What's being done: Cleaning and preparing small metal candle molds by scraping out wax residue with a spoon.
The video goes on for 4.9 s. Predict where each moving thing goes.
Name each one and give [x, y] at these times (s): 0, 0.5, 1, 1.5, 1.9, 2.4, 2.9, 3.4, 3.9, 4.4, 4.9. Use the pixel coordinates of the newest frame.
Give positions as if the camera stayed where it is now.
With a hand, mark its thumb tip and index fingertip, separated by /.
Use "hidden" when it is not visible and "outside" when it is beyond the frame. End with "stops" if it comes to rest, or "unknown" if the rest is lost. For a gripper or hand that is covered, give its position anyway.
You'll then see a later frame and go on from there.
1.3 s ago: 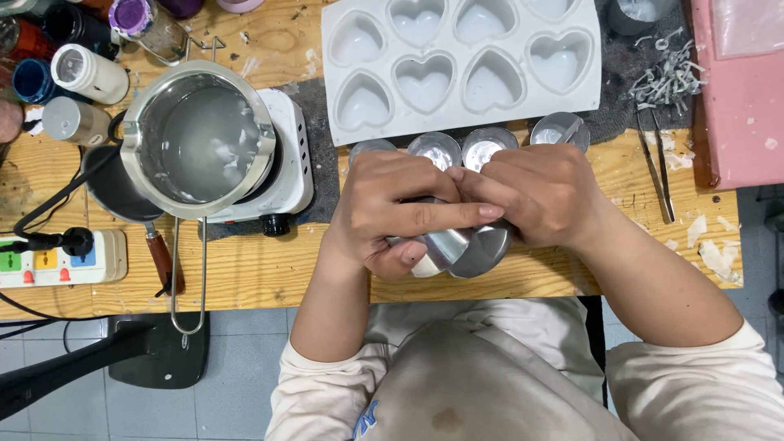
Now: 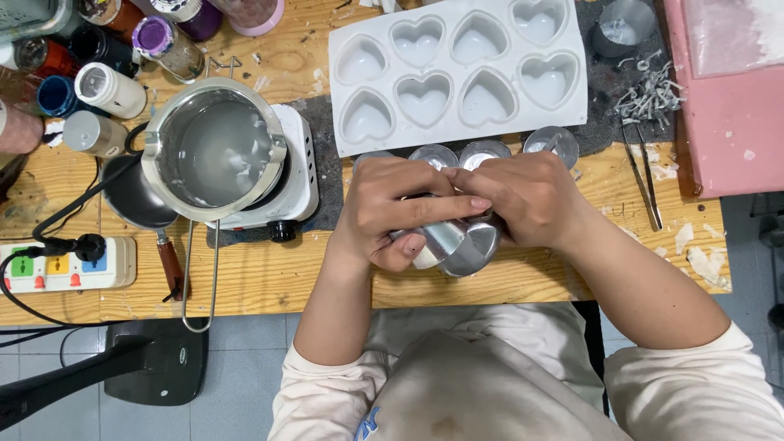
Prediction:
small round metal candle mold: [436, 238] [431, 217] [414, 113] [397, 105] [397, 111] [383, 113] [385, 116] [394, 99] [387, 111] [383, 110] [396, 118]
metal spoon: hidden hidden [477, 97] [437, 96] [425, 108] [416, 102] [407, 97] [400, 91] [393, 104] [388, 115] hidden
left hand: [427, 234]/[480, 201] [427, 224]/[470, 177] [372, 98]/[419, 75] [357, 94]/[401, 70] [353, 89]/[398, 78] [342, 92]/[378, 77] [346, 96]/[377, 82] [353, 89]/[391, 66] [347, 97]/[383, 78] [347, 100]/[379, 76] [358, 90]/[396, 87]
right hand: [463, 204]/[455, 173] [468, 203]/[462, 162] [495, 109]/[499, 90] [460, 99]/[484, 102] [447, 108]/[473, 112] [435, 116]/[430, 99] [424, 119]/[424, 105] [445, 113]/[440, 94] [432, 126]/[433, 119] [427, 127]/[429, 120] [433, 125]/[439, 118]

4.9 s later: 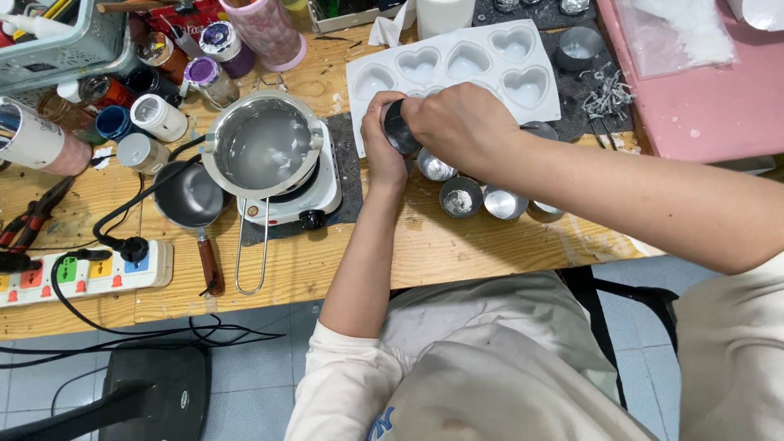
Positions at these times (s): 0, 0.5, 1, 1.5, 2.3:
small round metal candle mold: [401, 126] [420, 136] [422, 136] [429, 127] [427, 128]
left hand: [370, 104]/[400, 101] [400, 103]/[427, 116] [403, 109]/[431, 123] [401, 104]/[427, 110] [417, 116]/[414, 101]
right hand: [433, 123]/[437, 118] [447, 127]/[449, 120] [452, 138]/[451, 127] [454, 129]/[454, 132] [398, 102]/[453, 117]

